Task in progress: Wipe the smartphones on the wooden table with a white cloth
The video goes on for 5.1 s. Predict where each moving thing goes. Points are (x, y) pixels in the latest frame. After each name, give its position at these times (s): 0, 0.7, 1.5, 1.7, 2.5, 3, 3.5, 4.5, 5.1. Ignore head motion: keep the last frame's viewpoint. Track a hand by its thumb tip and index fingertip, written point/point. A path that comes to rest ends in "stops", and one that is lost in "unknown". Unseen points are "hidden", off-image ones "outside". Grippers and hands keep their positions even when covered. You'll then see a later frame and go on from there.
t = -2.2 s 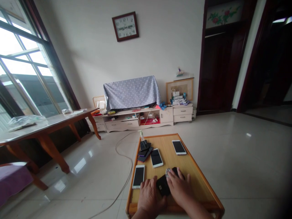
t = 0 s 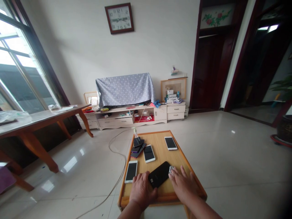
small white cloth: (172, 170) (152, 180) (164, 164) (148, 173) (160, 168) (161, 174) (160, 177) (150, 173) (159, 170)
right hand: (168, 176)/(169, 171) (154, 186)/(152, 179) (161, 168)/(161, 165) (151, 177)/(149, 172) (160, 175)/(159, 169) (162, 183)/(160, 176) (161, 184)/(159, 178) (152, 178)/(149, 173) (159, 177)/(158, 171)

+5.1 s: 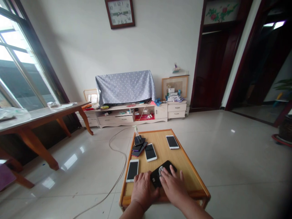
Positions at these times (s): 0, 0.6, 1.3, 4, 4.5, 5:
black smartphone: (163, 173) (164, 173) (168, 174) (157, 164) (158, 162) (163, 158)
small white cloth: (162, 170) (173, 170) hidden (173, 174) hidden hidden
left hand: (156, 188)/(153, 175) (158, 189)/(155, 177) (160, 190)/(158, 175) (155, 174)/(150, 164) (153, 161)/(155, 166) (159, 159)/(162, 162)
right hand: (162, 177)/(161, 171) (171, 179)/(170, 171) (188, 168)/(184, 171) (161, 154)/(163, 157) (164, 173)/(159, 169) (171, 163)/(172, 168)

